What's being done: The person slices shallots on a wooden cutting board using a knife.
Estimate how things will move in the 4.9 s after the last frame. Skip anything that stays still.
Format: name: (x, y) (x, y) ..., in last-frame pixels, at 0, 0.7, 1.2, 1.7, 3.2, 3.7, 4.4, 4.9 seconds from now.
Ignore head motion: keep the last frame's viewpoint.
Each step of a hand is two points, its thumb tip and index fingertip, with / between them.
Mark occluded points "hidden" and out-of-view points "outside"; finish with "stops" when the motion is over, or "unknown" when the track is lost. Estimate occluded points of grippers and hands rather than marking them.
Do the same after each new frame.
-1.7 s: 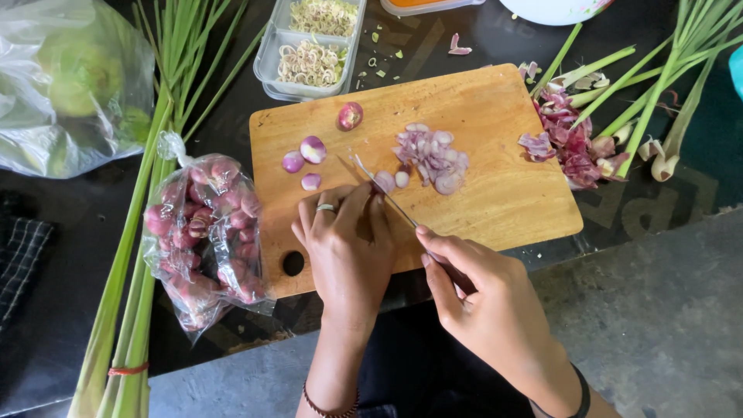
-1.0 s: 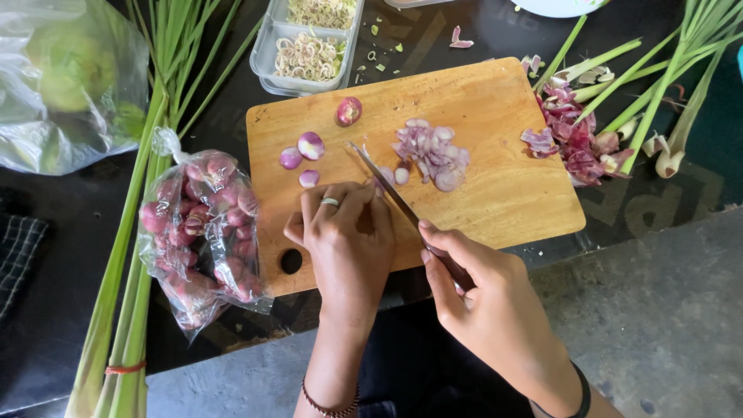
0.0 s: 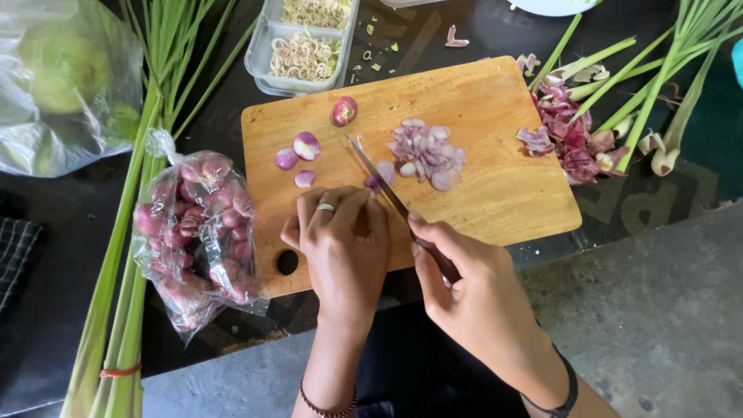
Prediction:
kitchen knife with dark handle: (402, 210) (409, 216) (402, 223) (390, 223) (398, 225) (394, 224) (399, 230) (384, 212)
small peeled shallot piece: (371, 183) (367, 193) (365, 194) (365, 196) (365, 196) (366, 196) (365, 198) hidden
left hand: (371, 201)/(369, 197) (363, 203)/(363, 194) (362, 202)/(362, 194) (356, 212)/(362, 202) (360, 211)/(362, 204) (360, 214)/(362, 207) (359, 212)/(362, 206) (364, 213)/(364, 212)
right hand: (417, 253)/(410, 217) (425, 256)/(424, 226) (423, 269)/(416, 233) (411, 269)/(402, 231) (423, 276)/(410, 231) (419, 277)/(406, 236) (419, 280)/(411, 241) (412, 264)/(394, 230)

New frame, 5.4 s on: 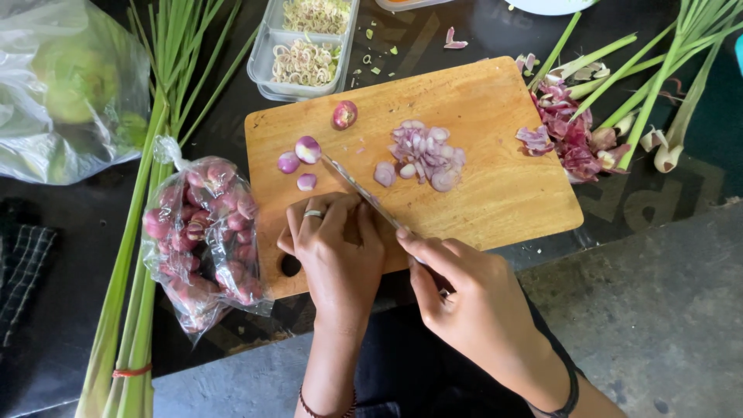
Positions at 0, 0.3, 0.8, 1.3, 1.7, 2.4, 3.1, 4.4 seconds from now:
right hand: (414, 264)/(402, 230) (420, 266)/(410, 235) (418, 263)/(411, 236) (419, 263)/(410, 235) (409, 260)/(399, 228) (412, 258)/(399, 225) (426, 269)/(416, 240) (423, 266)/(415, 236)

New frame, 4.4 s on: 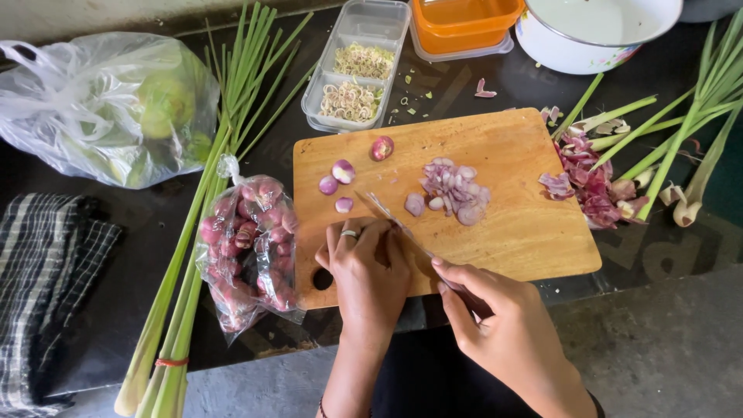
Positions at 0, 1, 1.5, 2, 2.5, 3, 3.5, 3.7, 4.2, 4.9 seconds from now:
kitchen knife with dark handle: (424, 250) (410, 240) (418, 246) (434, 259) (429, 254) (426, 254) (418, 247) (414, 241) (422, 252) (440, 251)

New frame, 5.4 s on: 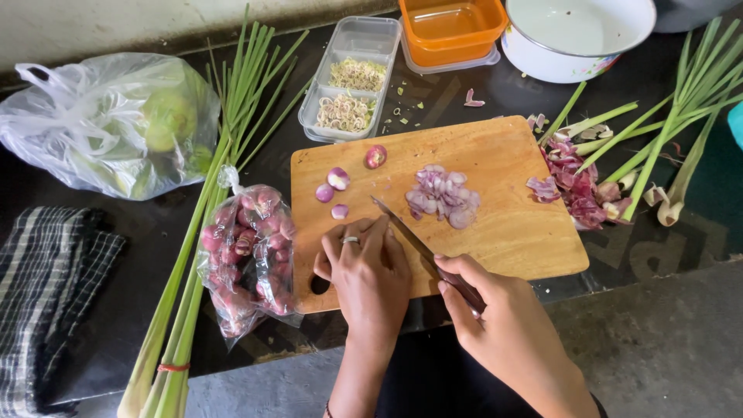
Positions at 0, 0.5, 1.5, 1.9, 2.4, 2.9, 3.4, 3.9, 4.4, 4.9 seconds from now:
kitchen knife with dark handle: (427, 254) (431, 246) (407, 248) (420, 245) (438, 248) (448, 250) (436, 256) (433, 256) (430, 253) (420, 239)
small peeled shallot piece: (339, 211) (339, 211) (357, 216) (371, 217) (389, 224) (406, 231) (408, 233) (405, 231) (405, 229) (404, 225)
left hand: (389, 233)/(385, 218) (406, 237)/(401, 216) (367, 236)/(353, 214) (376, 223)/(367, 220) (409, 231)/(402, 222) (407, 244)/(403, 230) (400, 246)/(402, 234) (398, 244)/(401, 238) stops
right hand: (442, 291)/(441, 264) (445, 284)/(444, 256) (424, 286)/(427, 251) (436, 288)/(439, 256) (452, 291)/(454, 261) (459, 288)/(468, 254) (452, 292)/(454, 268) (446, 289)/(445, 267) (447, 285)/(446, 264) (432, 275)/(431, 249)

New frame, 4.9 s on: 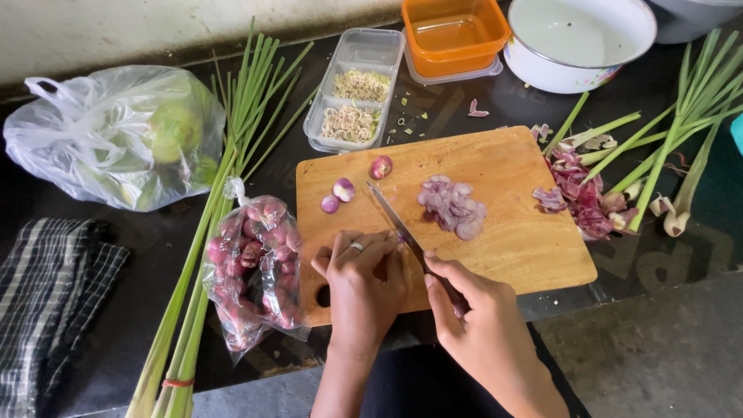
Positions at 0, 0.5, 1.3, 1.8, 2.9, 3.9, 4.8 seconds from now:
right hand: (429, 286)/(428, 260) (438, 290)/(437, 267) (443, 296)/(442, 274) (438, 297)/(434, 270) (438, 292)/(437, 268) (434, 293)/(431, 262) (438, 300)/(436, 275)

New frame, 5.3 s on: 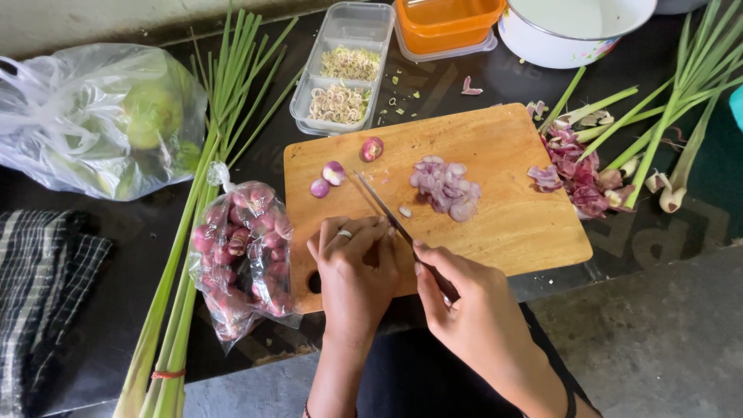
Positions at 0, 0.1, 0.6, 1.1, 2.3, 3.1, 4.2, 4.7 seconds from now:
kitchen knife with dark handle: (406, 237) (408, 240) (398, 231) (415, 246) (403, 236) (401, 235) (418, 251) (417, 252)
right hand: (420, 272)/(418, 247) (423, 281)/(420, 253) (417, 273)/(412, 245) (429, 282)/(429, 258) (418, 277)/(413, 245) (413, 274)/(409, 245) (434, 286)/(432, 257) (429, 289)/(430, 261)

